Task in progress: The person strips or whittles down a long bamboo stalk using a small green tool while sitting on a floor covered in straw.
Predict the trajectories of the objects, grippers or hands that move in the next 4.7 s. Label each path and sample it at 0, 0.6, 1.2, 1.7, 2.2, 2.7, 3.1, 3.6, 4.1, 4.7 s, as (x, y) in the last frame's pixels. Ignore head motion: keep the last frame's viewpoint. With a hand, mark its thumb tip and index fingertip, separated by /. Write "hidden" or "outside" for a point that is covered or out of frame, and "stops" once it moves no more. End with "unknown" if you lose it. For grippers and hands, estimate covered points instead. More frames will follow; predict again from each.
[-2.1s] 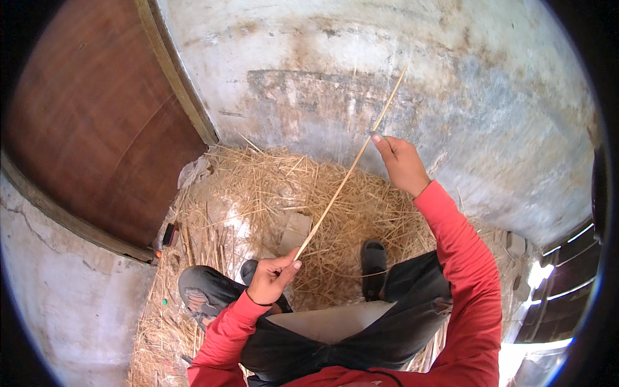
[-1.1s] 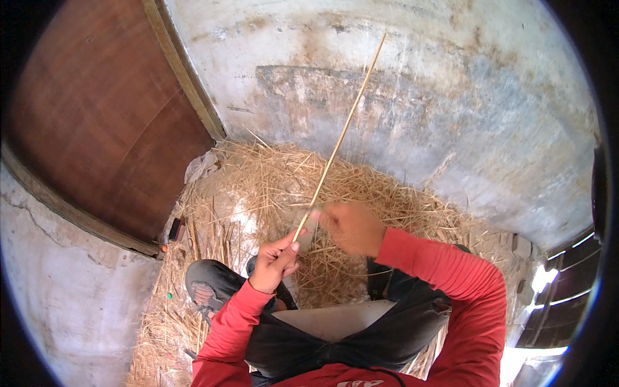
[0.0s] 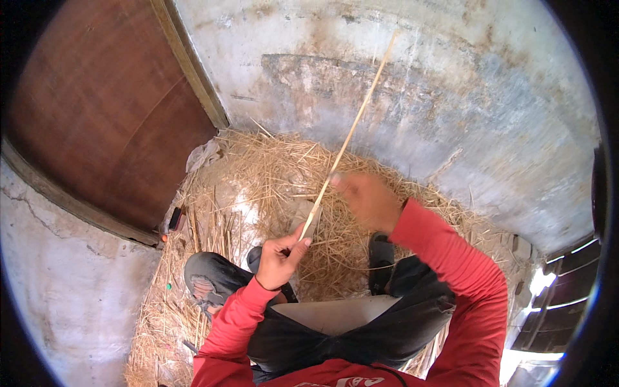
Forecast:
long thin bamboo strip: (350, 135) (352, 136) (325, 123) (358, 123) (327, 119) (334, 156) (337, 132) (362, 185) (367, 161) (356, 137)
green utility knife: (346, 183) (329, 205) (336, 196) (343, 187) (318, 220) (355, 158) (333, 203) (424, 124) (445, 132) (332, 203)
left hand: (307, 243)/(305, 225) (307, 239)/(305, 220) (300, 232)/(297, 215) (312, 240)/(312, 219) (305, 233)/(302, 212) (305, 238)/(306, 223) (305, 238)/(304, 219) (304, 264)/(309, 248) (300, 262)/(303, 245) (310, 251)/(312, 230)
right hand: (334, 182)/(341, 190) (316, 215)/(325, 214) (318, 209)/(323, 200) (322, 196)/(333, 207) (313, 225)/(330, 219) (342, 161)/(351, 163) (327, 205)/(337, 200) (416, 114)/(417, 128) (439, 111)/(429, 126) (314, 214)/(326, 217)

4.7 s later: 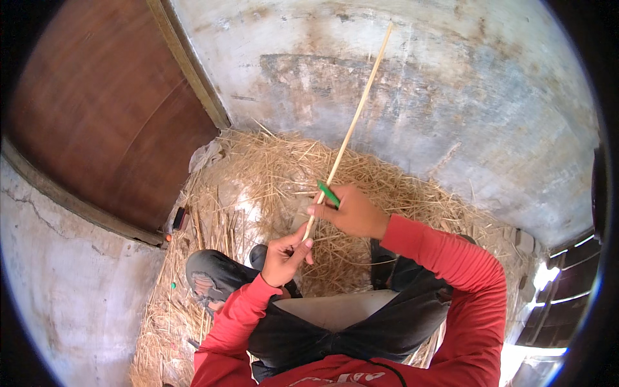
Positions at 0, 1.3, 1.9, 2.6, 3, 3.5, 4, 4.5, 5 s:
long thin bamboo strip: (351, 132) (382, 190) (308, 220) (296, 229) (304, 231) (298, 237) (294, 232) (291, 226) (293, 232)
green utility knife: (330, 195) (445, 115) (342, 167) (328, 175) (356, 143) (410, 122) (323, 194) (359, 167) (313, 214)
left hand: (310, 244)/(311, 224) (314, 276)/(327, 247) (301, 231)/(310, 212) (299, 231)/(303, 211) (303, 237)/(308, 219) (297, 240)/(303, 222) (294, 229)/(304, 215) stops
right hand: (312, 207)/(324, 210) (439, 92)/(431, 102) (320, 174)/(333, 182) (316, 182)/(333, 188) (346, 145)/(363, 156) (395, 110)/(404, 130) (318, 197)/(326, 192) (348, 170)/(358, 173) (308, 214)/(321, 211)

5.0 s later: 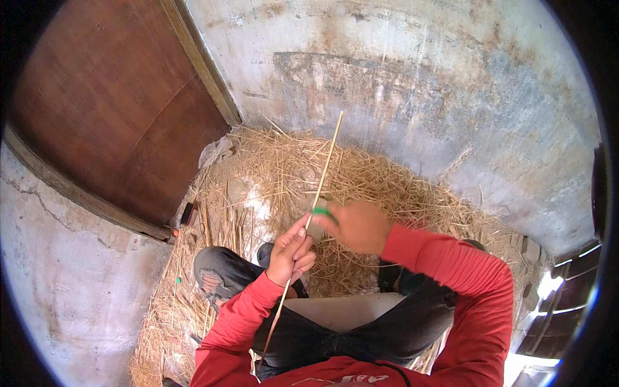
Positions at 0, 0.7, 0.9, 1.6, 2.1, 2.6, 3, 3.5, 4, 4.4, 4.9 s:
long thin bamboo strip: (305, 232) (321, 225) (328, 215) (337, 182) (327, 183) (367, 192) (335, 186) (327, 184) (322, 172) (392, 179) (395, 258)
green utility knife: (326, 215) (365, 167) (355, 164) (330, 226) (331, 207) (446, 120) (333, 227) (323, 236) (350, 192) (401, 184) (448, 257)
left hand: (302, 231)/(314, 213) (314, 233)/(328, 217) (317, 237)/(331, 222) (312, 239)/(320, 224) (308, 236)/(319, 222) (318, 258)/(328, 243) (313, 236)/(324, 223) (302, 232)/(320, 223) (297, 227)/(317, 218) (325, 277)/(336, 258) (296, 323)/(304, 313)
right hand: (321, 214)/(334, 212) (352, 170)/(361, 175) (338, 173)/(352, 184) (330, 225)/(343, 221) (329, 207)/(344, 203) (436, 108)/(439, 118) (331, 226)/(345, 224) (320, 236)/(329, 228) (341, 194)/(354, 198) (374, 192)/(373, 201) (449, 245)/(438, 257)

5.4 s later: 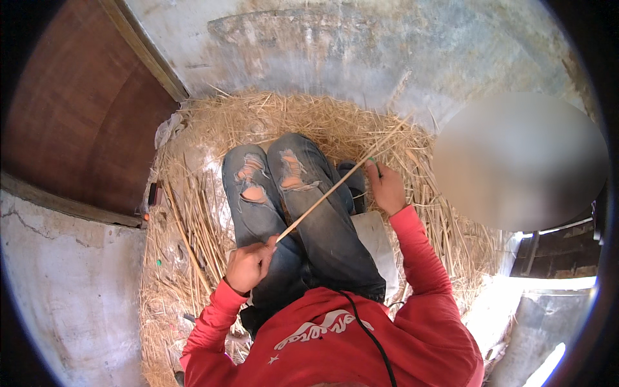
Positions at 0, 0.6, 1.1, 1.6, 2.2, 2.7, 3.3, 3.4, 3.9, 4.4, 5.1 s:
long thin bamboo strip: (343, 179) (349, 161) (346, 165) (339, 189) (343, 187) (342, 189) (340, 193) (338, 191) (334, 191) (331, 190) (325, 189)
green utility knife: (377, 168) (355, 172) (366, 162) (416, 137) (407, 156) (386, 167) (410, 156) (406, 159) (398, 151) (431, 143) (371, 164)
left hand: (271, 251)/(276, 238) (291, 241)/(295, 230) (282, 247)/(287, 236) (255, 267)/(259, 254) (252, 262)/(257, 248) (248, 262)/(254, 248) (239, 265)/(249, 251) (239, 266)/(248, 251) (238, 266)/(249, 250) (235, 266)/(243, 251) (236, 264)/(240, 254)
right hand: (366, 166)/(371, 176) (345, 171)/(354, 181) (360, 156)/(365, 165) (411, 132)/(407, 137) (399, 152)/(403, 164) (383, 159)/(383, 168) (402, 153)/(401, 160) (395, 158)/(396, 165) (384, 153)/(387, 160) (429, 131)/(420, 146) (369, 155)/(371, 161)

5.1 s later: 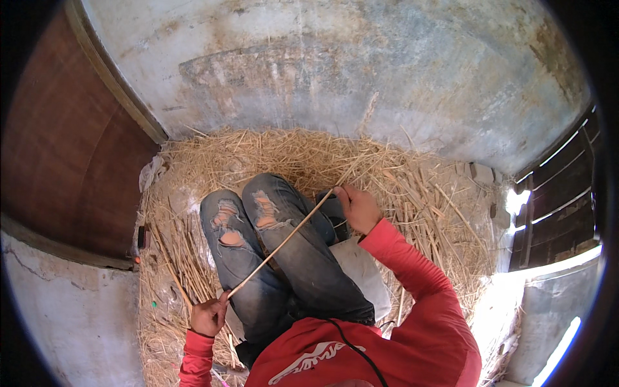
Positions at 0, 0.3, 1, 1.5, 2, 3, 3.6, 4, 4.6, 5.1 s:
long thin bamboo strip: (303, 223) (305, 222) (321, 187) (311, 127) (280, 96) (256, 98) (233, 87) (227, 83) (232, 90) (219, 113)
green utility knife: (345, 194) (352, 180) (325, 202) (316, 148) (276, 172) hidden hidden (230, 200) (236, 163) (233, 213)
left hand: (226, 303)/(228, 293) (231, 301)/(234, 289) (271, 268)/(273, 266) (264, 232)/(263, 221) (251, 219)/(248, 206) (240, 221)/(242, 210) (224, 218)/(242, 214) (219, 217)/(237, 213) (221, 220)/(242, 215) (214, 218)/(236, 211)
right hand: (342, 186)/(345, 191) (350, 178)/(347, 177) (323, 200)/(322, 199) (300, 160)/(308, 168) (265, 177)/(272, 180) (251, 156)/(264, 159) (241, 153)/(244, 152) (229, 184)/(238, 182) (231, 162)/(247, 164) (232, 195)/(246, 199)

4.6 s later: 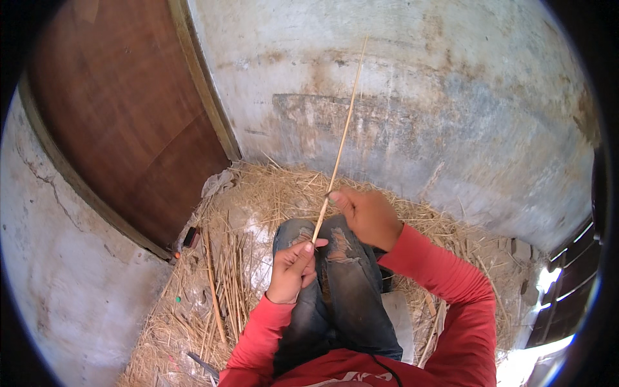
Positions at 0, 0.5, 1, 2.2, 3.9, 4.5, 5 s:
long thin bamboo strip: (344, 138) (329, 154) (350, 128) (342, 207) (267, 215) (295, 192) (294, 198)
green utility knife: (336, 198) (323, 238) (340, 215) (365, 213) (397, 115) (315, 147) (309, 181)
left hand: (309, 242)/(324, 243) (303, 239)/(320, 238) (309, 246)/(319, 239) (311, 261)/(315, 255) (253, 273)/(264, 268) (295, 192)/(304, 184) (298, 188)/(302, 181)
right hand: (334, 196)/(341, 202) (330, 223)/(335, 230) (322, 226)/(336, 225) (352, 226)/(361, 214) (384, 102)/(383, 108) (300, 153)/(306, 164) (304, 184)/(317, 188)

